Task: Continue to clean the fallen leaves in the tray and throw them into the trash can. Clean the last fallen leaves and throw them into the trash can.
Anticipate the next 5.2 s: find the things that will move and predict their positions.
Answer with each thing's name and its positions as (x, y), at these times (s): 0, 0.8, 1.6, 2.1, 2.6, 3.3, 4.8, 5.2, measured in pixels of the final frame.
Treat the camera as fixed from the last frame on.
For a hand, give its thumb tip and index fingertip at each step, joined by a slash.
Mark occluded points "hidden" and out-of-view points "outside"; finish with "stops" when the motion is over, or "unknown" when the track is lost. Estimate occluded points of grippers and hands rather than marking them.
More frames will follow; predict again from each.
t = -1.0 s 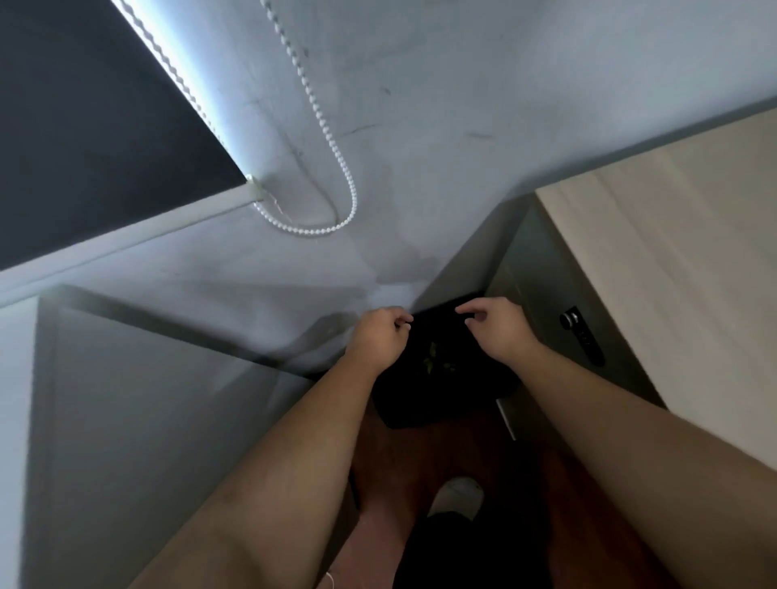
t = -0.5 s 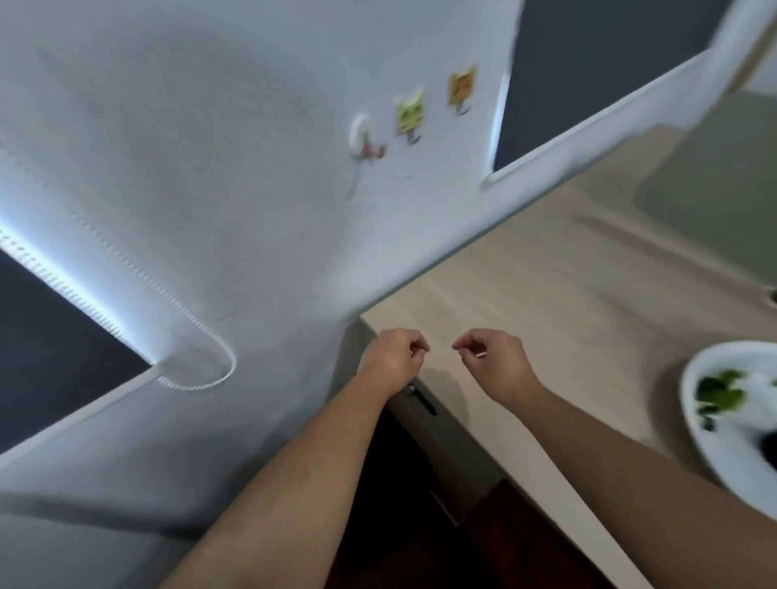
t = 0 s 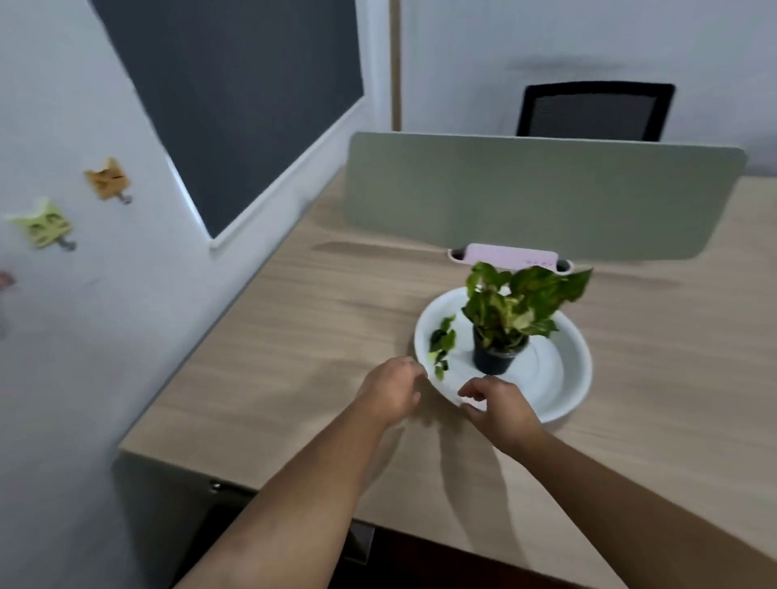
white round tray: (503, 355) (488, 359) (480, 363) stops
light green leaf scraps: (443, 344) (443, 344) (483, 414) (484, 418) (450, 383) (437, 382) outside hidden
dark green leaf scraps: hidden hidden hidden hidden (454, 400) (459, 407) outside hidden
left hand: (415, 393)/(426, 373) (448, 402)/(451, 394) (487, 413)/(476, 394) (479, 414)/(484, 408) (441, 380)/(452, 377) (427, 380)/(438, 376) outside outside
right hand: (464, 407)/(459, 396) (519, 427)/(504, 418) (543, 395)/(541, 390) (536, 405)/(536, 396) (499, 404)/(489, 402) (465, 413)/(456, 412) outside (185, 587)/(167, 584)

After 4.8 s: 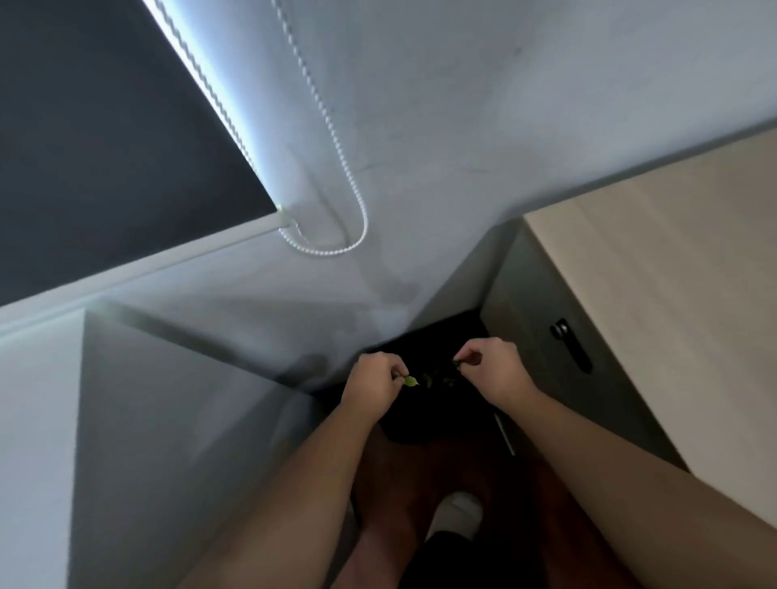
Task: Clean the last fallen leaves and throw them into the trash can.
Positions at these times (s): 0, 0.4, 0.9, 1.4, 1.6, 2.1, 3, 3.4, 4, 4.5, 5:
small green leaf pieces: outside outside outside outside outside outside outside outside outside (606, 386) (415, 352)
green and pale leaf pieces: hidden hidden hidden hidden outside outside outside hidden hidden hidden (468, 343)
left hand: (396, 378)/(405, 376) (413, 372)/(409, 351) (507, 307)/(501, 307) outside outside outside outside outside outside (441, 353)/(448, 352) (413, 366)/(412, 348)
right hand: (463, 364)/(456, 363) (466, 366)/(453, 347) (576, 320)/(558, 314) outside outside outside outside outside outside (529, 351)/(514, 350) (474, 360)/(466, 339)

